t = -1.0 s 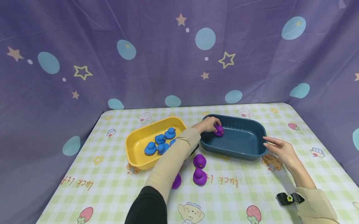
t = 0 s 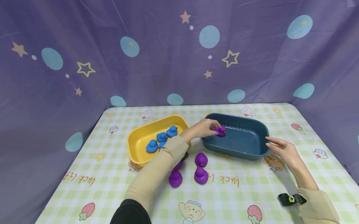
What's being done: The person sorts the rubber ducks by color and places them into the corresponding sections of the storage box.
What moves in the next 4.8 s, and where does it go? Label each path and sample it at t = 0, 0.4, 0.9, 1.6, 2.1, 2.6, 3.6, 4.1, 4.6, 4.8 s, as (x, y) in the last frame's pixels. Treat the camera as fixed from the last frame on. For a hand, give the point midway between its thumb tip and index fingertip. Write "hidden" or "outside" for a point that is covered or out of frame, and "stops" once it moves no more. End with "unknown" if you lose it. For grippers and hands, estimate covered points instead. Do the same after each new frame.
purple rubber duck: (201, 176) (201, 176) (201, 176) (201, 176) (201, 176) (201, 176) (202, 176) (201, 176) (201, 170) (202, 165)
left hand: (215, 131) (213, 136) (207, 146) (200, 162) (198, 167) (198, 171) (198, 172) (198, 172) (198, 166) (198, 162)

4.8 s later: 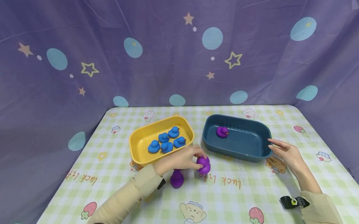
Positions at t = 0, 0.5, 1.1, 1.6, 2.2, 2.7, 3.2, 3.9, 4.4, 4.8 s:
purple rubber duck: (204, 166) (210, 156) (213, 144) (217, 138) (219, 137) (220, 139) stops
left hand: (200, 163) (206, 153) (209, 141) (213, 135) (215, 133) (217, 135) stops

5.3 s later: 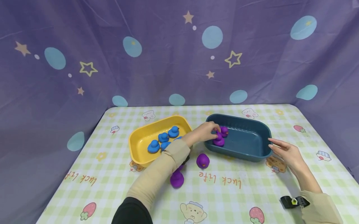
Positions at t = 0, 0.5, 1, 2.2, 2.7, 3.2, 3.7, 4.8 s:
left hand: (215, 135) (214, 137) (213, 143) (206, 159) (202, 161) stops

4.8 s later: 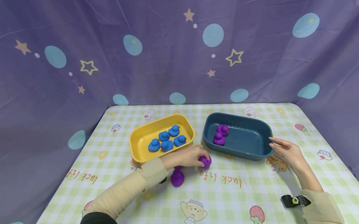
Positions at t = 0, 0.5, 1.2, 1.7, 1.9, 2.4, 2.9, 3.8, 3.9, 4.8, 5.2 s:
purple rubber duck: (205, 162) (207, 160) (213, 155) (222, 146) (224, 143) (230, 136) (234, 134) (238, 132) (238, 132) (236, 133) (235, 134)
left hand: (203, 163) (203, 163) (208, 158) (217, 149) (219, 146) (224, 138) (230, 135) (234, 132) stops

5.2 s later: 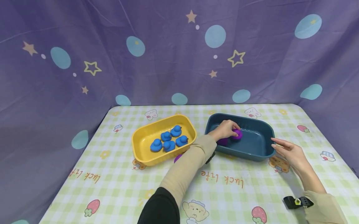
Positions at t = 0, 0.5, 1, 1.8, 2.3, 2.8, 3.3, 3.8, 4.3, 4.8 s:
left hand: (235, 133) (233, 132) (231, 131) (228, 136) (225, 144) (214, 152) (200, 158) (188, 165) (181, 171) (178, 173)

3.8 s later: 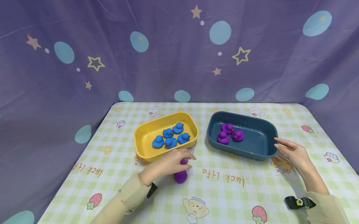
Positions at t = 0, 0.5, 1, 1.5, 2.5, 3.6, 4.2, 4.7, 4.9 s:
purple rubber duck: (180, 177) (180, 177) (181, 176) (181, 176) (181, 177) (194, 163) (207, 153) (217, 148) (222, 146)
left hand: (189, 163) (183, 168) (180, 170) (179, 173) (179, 174) (192, 159) (204, 149) (213, 145) (218, 143)

